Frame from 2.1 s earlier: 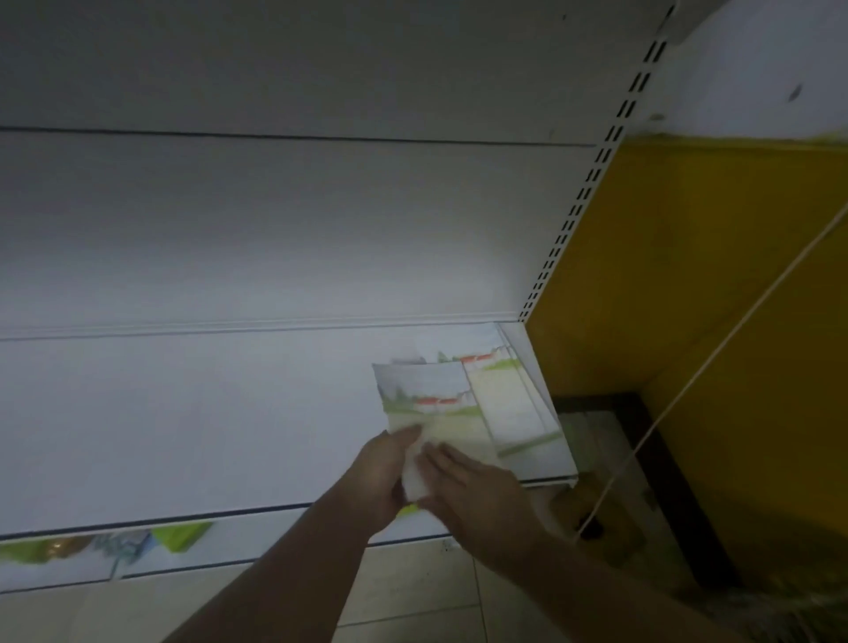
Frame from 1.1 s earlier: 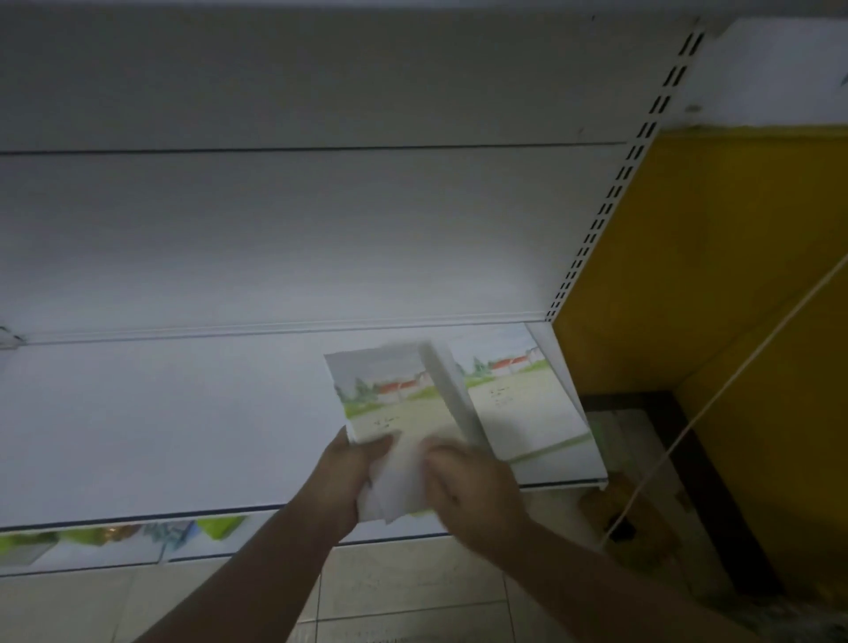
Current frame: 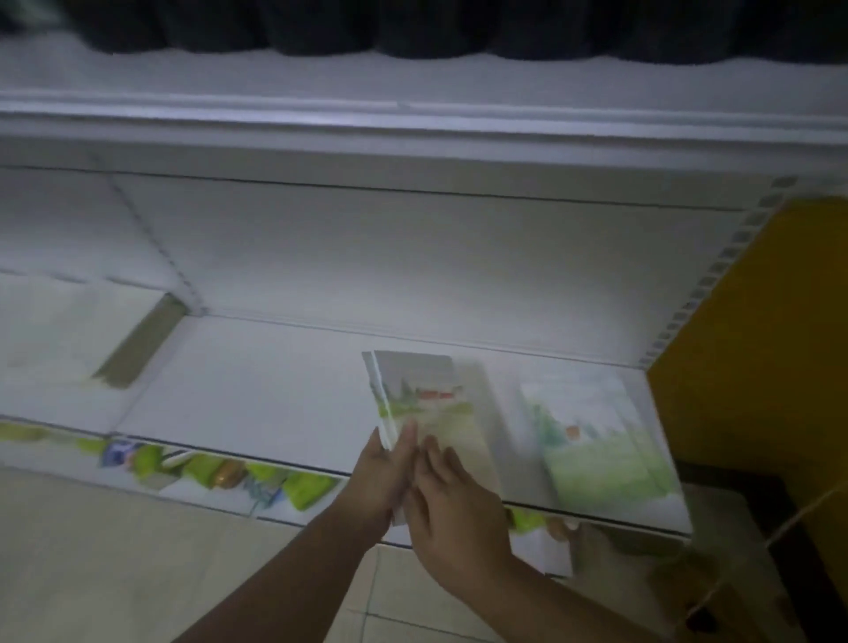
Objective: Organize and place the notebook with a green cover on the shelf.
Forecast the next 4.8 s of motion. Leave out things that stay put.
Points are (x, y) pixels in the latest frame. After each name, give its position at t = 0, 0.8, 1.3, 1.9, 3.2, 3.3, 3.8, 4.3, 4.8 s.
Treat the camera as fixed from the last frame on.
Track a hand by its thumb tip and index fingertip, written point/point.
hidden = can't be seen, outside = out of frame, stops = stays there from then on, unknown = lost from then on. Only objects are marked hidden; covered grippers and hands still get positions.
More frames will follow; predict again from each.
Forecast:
pale notebooks with red-roof landscape cover: (431, 427) outside outside outside outside outside outside hidden hidden
left hand: (413, 422)/(424, 428) outside outside outside outside outside outside outside outside
right hand: (405, 496)/(406, 465) outside outside outside outside outside outside outside outside

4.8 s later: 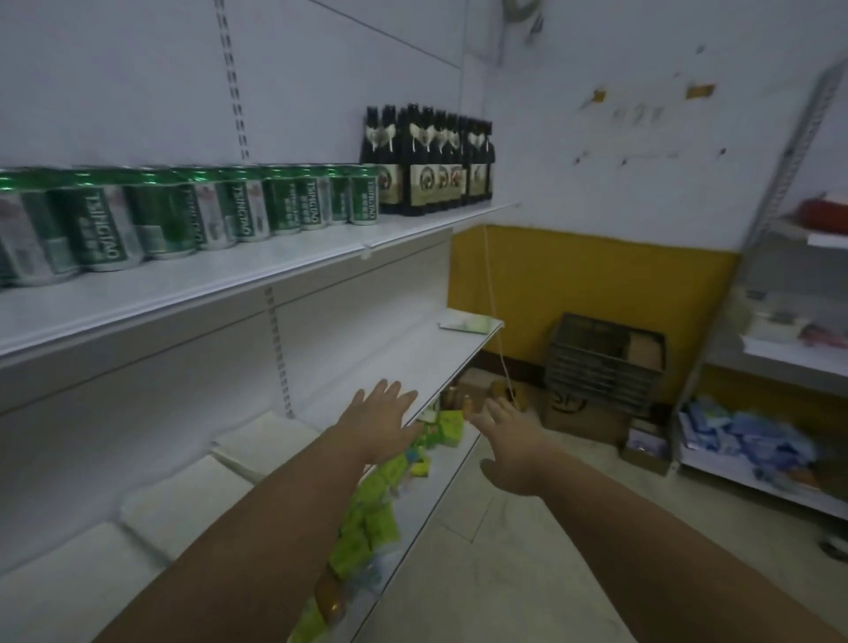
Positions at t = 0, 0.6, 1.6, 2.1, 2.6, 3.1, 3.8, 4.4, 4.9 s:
green meadow-cover notebooks: (468, 322) (468, 322) (468, 322) (471, 318) (458, 339) (465, 334) (463, 336) (465, 338) (473, 416)
left hand: (423, 418)/(415, 384) (509, 331)/(501, 320) (487, 321)/(476, 320) (463, 322)/(465, 328) (464, 331)/(463, 329) (461, 320)/(465, 324) (473, 325)/(462, 325) (477, 331)/(463, 333) (503, 388)/(480, 398)
right hand: (479, 455)/(468, 404) (546, 351)/(536, 328) (502, 318)/(494, 314) (478, 320)/(480, 323) (478, 327)/(470, 324) (474, 312)/(468, 316) (481, 317)/(471, 320) (478, 321)/(485, 331) (469, 382)/(454, 413)

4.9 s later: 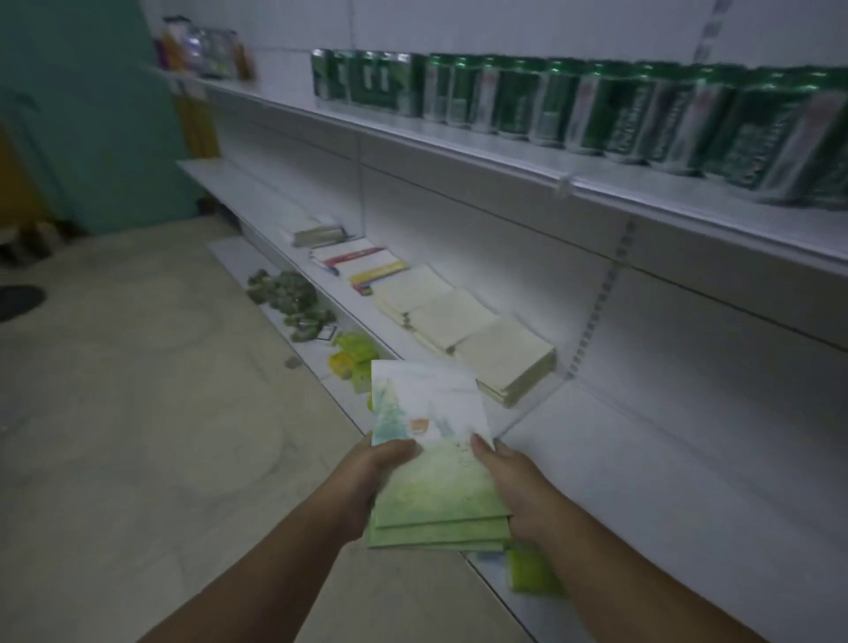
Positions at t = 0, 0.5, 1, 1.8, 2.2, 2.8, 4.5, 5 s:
green meadow-cover notebooks: (435, 457) (313, 308) (224, 252) (258, 219) (298, 217) (298, 216) (285, 216) (288, 215)
left hand: (425, 458)/(428, 434) (292, 301)/(300, 306) (195, 249)/(205, 251) (241, 220)/(249, 215) (285, 212)/(290, 218) (274, 225)/(289, 225) (271, 220)/(288, 212) unknown
right hand: (462, 428)/(462, 450) (339, 296)/(334, 304) (244, 244)/(245, 258) (273, 221)/(274, 227) (303, 217)/(301, 224) (282, 229)/(315, 228) unknown

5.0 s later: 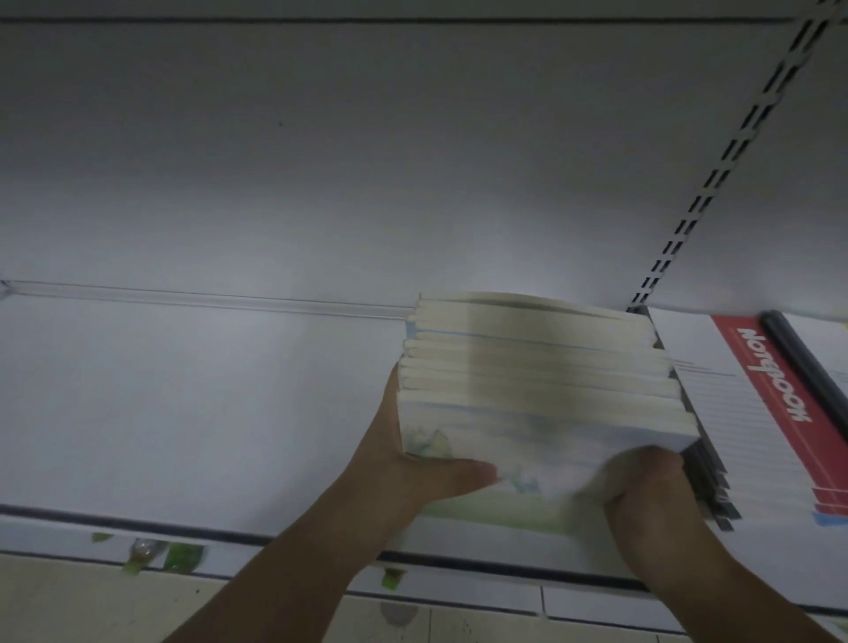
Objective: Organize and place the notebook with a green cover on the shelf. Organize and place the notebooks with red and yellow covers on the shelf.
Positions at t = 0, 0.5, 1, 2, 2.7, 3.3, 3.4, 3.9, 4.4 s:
green meadow-cover notebooks: (520, 418) (512, 400) (501, 372) (487, 363) (451, 354) stops
stack of red-striped notebooks: (755, 411) (755, 411) (755, 411) (755, 411) (716, 401) (738, 398) (734, 407) (766, 403) (754, 407)

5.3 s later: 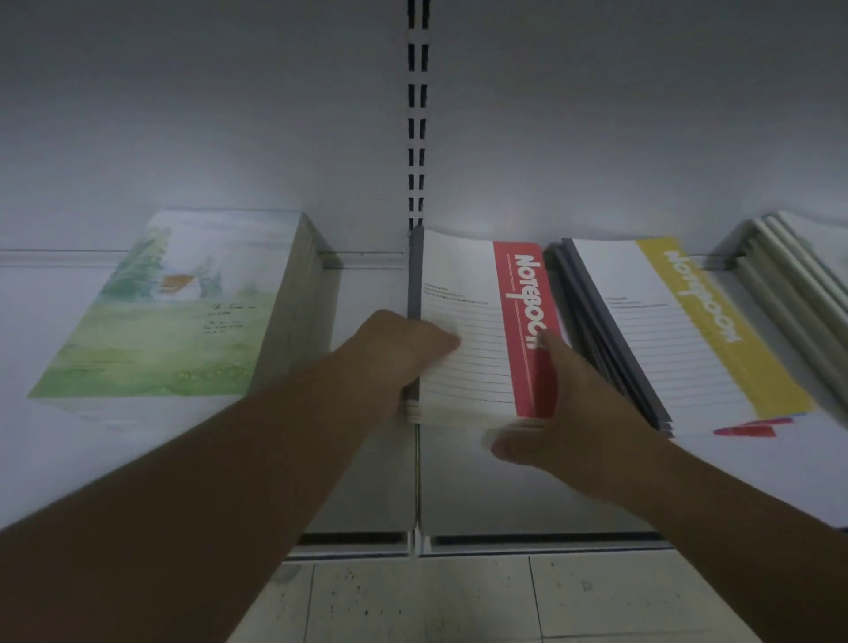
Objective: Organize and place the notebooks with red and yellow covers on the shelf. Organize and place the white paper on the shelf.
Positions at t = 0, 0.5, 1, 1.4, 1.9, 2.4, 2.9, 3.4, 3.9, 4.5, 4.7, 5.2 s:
stack of red-striped notebooks: (480, 325) (480, 326) (487, 328) (487, 328) (487, 328) (487, 328) (487, 328) (487, 328) (481, 326) (502, 326) (490, 325) (508, 321)
stack of yellow-striped notebooks: (676, 331) (676, 331) (672, 327) (685, 341) (819, 306) (825, 387) (807, 370) (677, 326) (653, 328) (649, 328) (650, 330) (660, 321)
stack of white paper: (808, 292) (808, 292) (808, 292) (808, 292) (808, 292) (808, 292) (808, 292) (808, 292) (808, 292) (808, 292) (808, 292) (764, 290)
left hand: (469, 340)/(448, 340) (456, 415)/(424, 291) (724, 443)/(637, 368) (706, 374)/(675, 367) (744, 405)/(700, 349) (740, 465)/(683, 392) (734, 464)/(711, 389) (667, 408)/(704, 331) (422, 334)/(402, 336) (448, 319)/(444, 327) (435, 299)/(414, 305) outside
right hand: (483, 450)/(498, 348) (514, 420)/(516, 325) (709, 349)/(712, 362) (751, 366)/(708, 366) outside/(837, 328) outside outside/(807, 364) (670, 286)/(685, 328) (679, 309)/(708, 329) (679, 341)/(665, 332) (688, 338)/(680, 336) outside

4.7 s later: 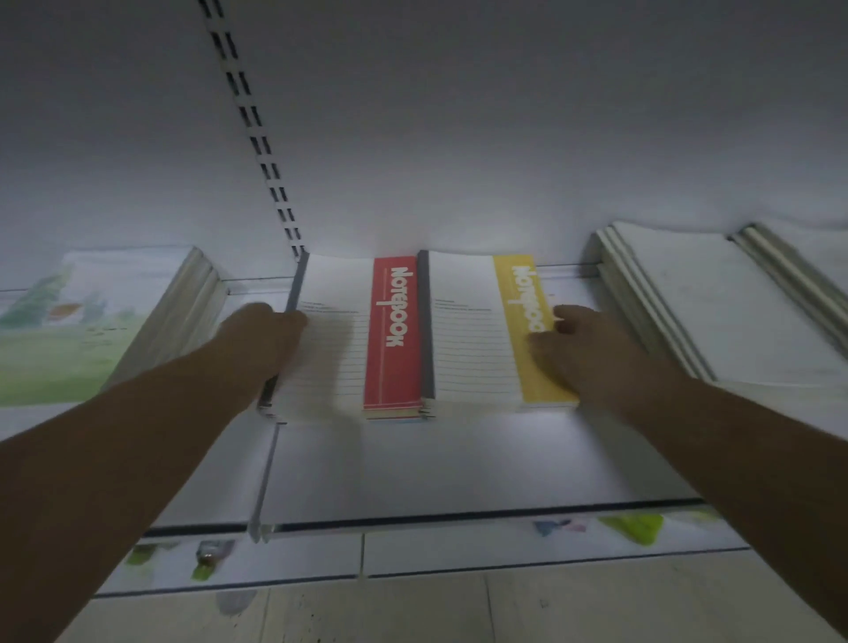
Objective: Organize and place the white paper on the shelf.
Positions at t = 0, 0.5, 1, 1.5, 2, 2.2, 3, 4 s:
stack of yellow-striped notebooks: (493, 331) (466, 322) stops
stack of white paper: (722, 312) (762, 327) outside outside outside outside (741, 319) (731, 316)
left hand: (300, 314)/(291, 320) (754, 347)/(739, 368) (773, 275)/(766, 312) outside/(788, 335) (785, 451)/(727, 372) (766, 459)/(718, 397) (718, 353)/(680, 340) (701, 426)/(680, 376)
right hand: (523, 336)/(527, 336) (811, 390)/(803, 355) (847, 411)/(810, 358) outside outside (846, 428)/outside (750, 271)/(737, 310) (751, 424)/(721, 282)

